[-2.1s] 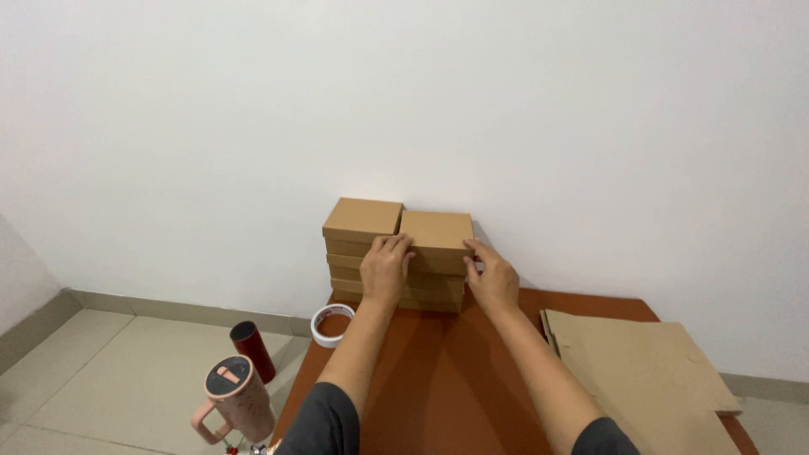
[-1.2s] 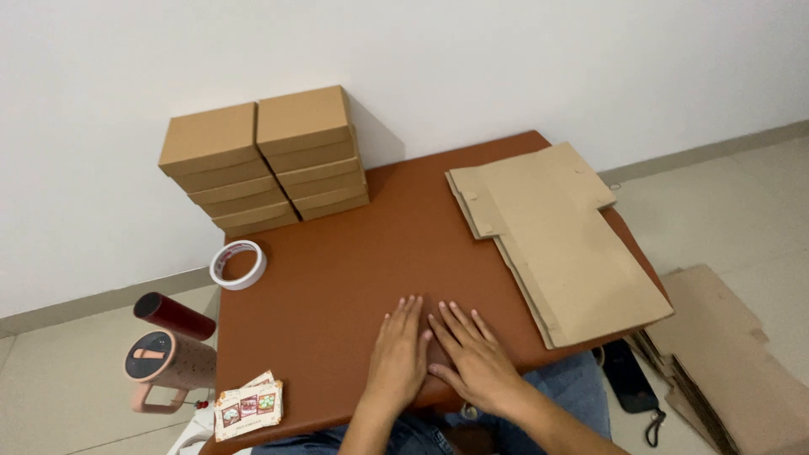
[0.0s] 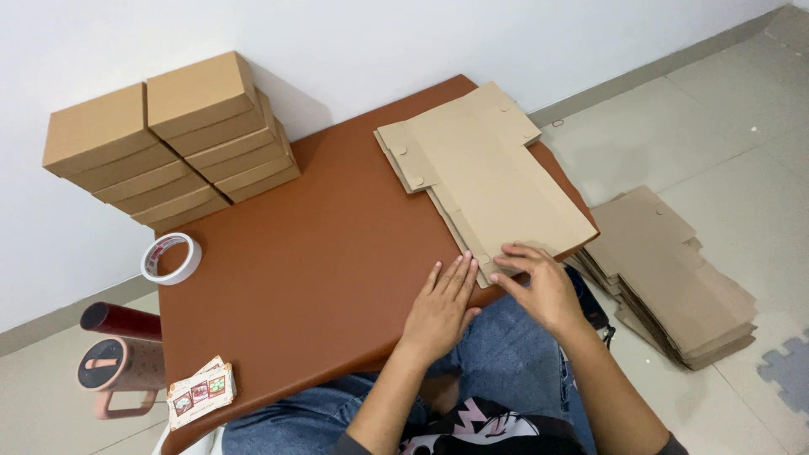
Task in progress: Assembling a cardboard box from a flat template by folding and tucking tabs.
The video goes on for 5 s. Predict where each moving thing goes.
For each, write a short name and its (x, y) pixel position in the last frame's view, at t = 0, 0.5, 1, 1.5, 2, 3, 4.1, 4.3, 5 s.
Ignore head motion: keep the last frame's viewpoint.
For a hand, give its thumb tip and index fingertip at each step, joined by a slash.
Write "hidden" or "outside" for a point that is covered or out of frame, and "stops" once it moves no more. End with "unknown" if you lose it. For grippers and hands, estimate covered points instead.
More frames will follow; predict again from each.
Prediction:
die-cut cardboard box template: (484, 177) (489, 178) (488, 173) (494, 158) (504, 128) (333, 262) (330, 251) (329, 247) (335, 296)
left hand: (480, 312)/(476, 263) (482, 311)/(480, 262) (481, 313)/(483, 261) (495, 240)/(481, 209) (485, 240)/(457, 191) (277, 315)/(227, 291) (299, 393)/(315, 359) (313, 401)/(310, 353) (303, 411)/(302, 399)
right hand: (497, 281)/(495, 264) (506, 270)/(509, 266) (522, 236)/(524, 246) (514, 204)/(516, 208) (583, 192)/(586, 198) (393, 358)/(375, 349) (336, 392)/(321, 356) (340, 385)/(317, 354) (422, 335)/(410, 322)

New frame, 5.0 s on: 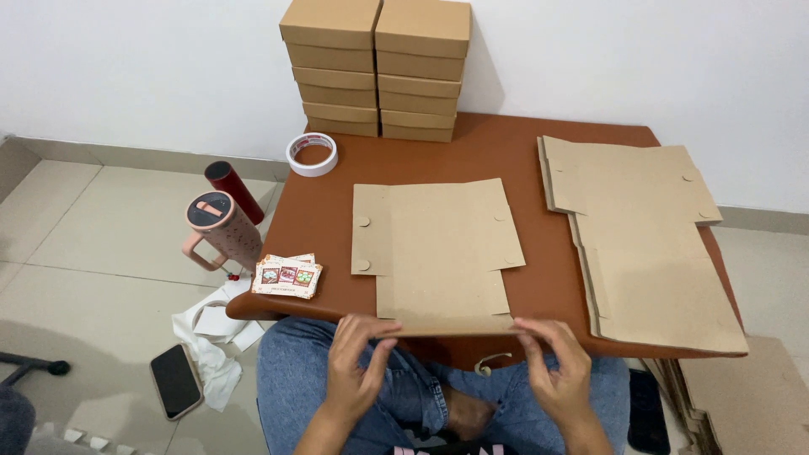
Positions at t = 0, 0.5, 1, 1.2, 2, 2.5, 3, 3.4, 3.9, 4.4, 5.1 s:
die-cut cardboard box template: (439, 263) (436, 255) (433, 245) (434, 242) (459, 292) (460, 299) (445, 280) (435, 266) (502, 131) (460, 243) (465, 204)
left hand: (395, 340)/(399, 329) (394, 265)/(377, 260) (380, 268)/(378, 236) (384, 277)/(378, 232) (391, 335)/(419, 307) (408, 335)/(427, 301) (424, 327)/(421, 311) (396, 310)/(393, 300) (428, 199)/(370, 164) (408, 307)/(425, 280) (416, 247)/(420, 232)
right hand: (521, 339)/(519, 321) (481, 264)/(495, 238) (419, 288)/(423, 250) (394, 293)/(391, 252) (533, 374)/(492, 305) (510, 353)/(485, 310) (481, 336)/(467, 298) (494, 249)/(525, 209) (581, 155)/(588, 139) (482, 308)/(465, 292) (493, 259)/(488, 244)

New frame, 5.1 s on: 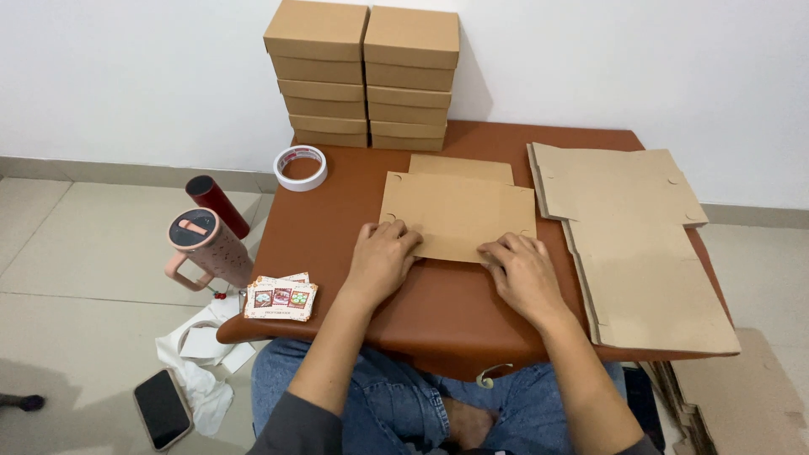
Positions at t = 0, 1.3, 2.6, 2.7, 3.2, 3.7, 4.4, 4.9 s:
die-cut cardboard box template: (459, 212) (451, 265) (449, 261) (447, 253) (388, 231) (430, 259) (447, 275) (448, 255)
left hand: (411, 259)/(415, 243) (396, 325)/(410, 311) (394, 290)/(389, 288) (383, 274)/(376, 279) (296, 227)/(292, 227) (325, 267)/(301, 240) (386, 387)/(384, 352) (509, 424)/(511, 349)
right hand: (490, 267)/(484, 252) (511, 319)/(489, 302) (521, 287)/(566, 217) (530, 268)/(607, 214) (448, 332)/(446, 296) (549, 299)/(538, 291) (461, 349)/(441, 330) (537, 327)/(498, 278)

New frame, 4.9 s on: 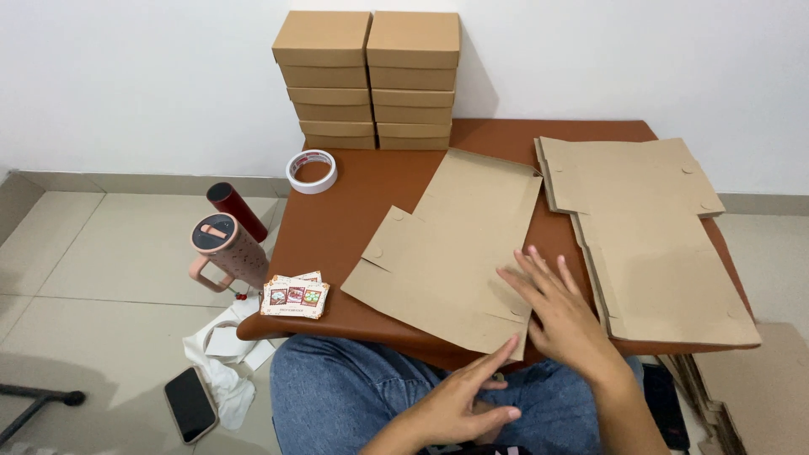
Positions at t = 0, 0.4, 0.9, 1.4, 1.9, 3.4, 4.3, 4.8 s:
die-cut cardboard box template: (453, 250) (466, 271) (468, 260) (468, 258) (468, 275) (468, 276) (455, 267) (460, 265)
left hand: (515, 413)/(516, 340) (437, 370)/(466, 331) (429, 307)/(418, 274) (392, 352)/(423, 286) (391, 333)/(410, 298) (421, 272)/(404, 243) (410, 272)/(394, 256) (402, 268)/(390, 244)
right hand: (545, 319)/(503, 271) (562, 369)/(519, 335) (515, 317)/(512, 294) (493, 357)/(499, 294) (548, 356)/(510, 313) (515, 286)/(534, 229) (506, 272)/(516, 256) (421, 300)/(426, 267)

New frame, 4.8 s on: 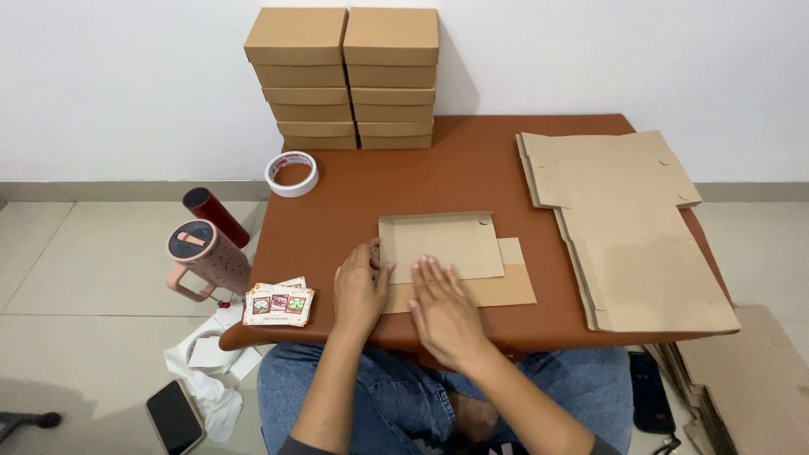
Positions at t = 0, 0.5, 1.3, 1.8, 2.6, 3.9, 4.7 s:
die-cut cardboard box template: (449, 263) (446, 263) (423, 232) (425, 245) (426, 232) (426, 234) (442, 246)
left hand: (391, 268)/(378, 244) (391, 269)/(379, 247) (335, 248)/(321, 238) (364, 278)/(284, 261) (491, 313)/(487, 273) (409, 299)/(425, 276) (441, 279)/(447, 273)
right hand: (410, 299)/(415, 266) (486, 303)/(496, 270) (552, 211)/(539, 212) (507, 353)/(506, 303) (524, 284)/(520, 273) (494, 300)/(497, 263) (471, 313)/(467, 286)

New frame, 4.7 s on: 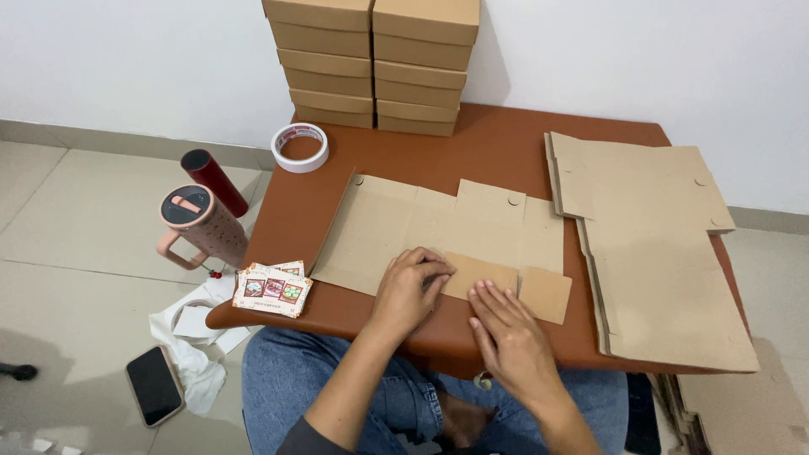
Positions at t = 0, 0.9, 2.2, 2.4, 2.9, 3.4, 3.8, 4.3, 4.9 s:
die-cut cardboard box template: (449, 246) (466, 220) (462, 235) (463, 232) (463, 228) (469, 246) (461, 258) (456, 262) (445, 256)
left hand: (443, 281)/(450, 275) (425, 270)/(428, 247) (371, 292)/(374, 278) (366, 271)/(371, 258) (356, 273)/(363, 273) (355, 249)/(358, 210) (289, 331)/(287, 244) (287, 307)/(281, 262) (418, 378)/(416, 281)
right hand: (472, 321)/(471, 293) (453, 288)/(454, 248) (420, 296)/(421, 285) (418, 275)/(418, 259) (395, 282)/(375, 278) (553, 298)/(554, 285) (527, 331)/(523, 307) (522, 329)/(520, 304) (490, 329)/(483, 299)

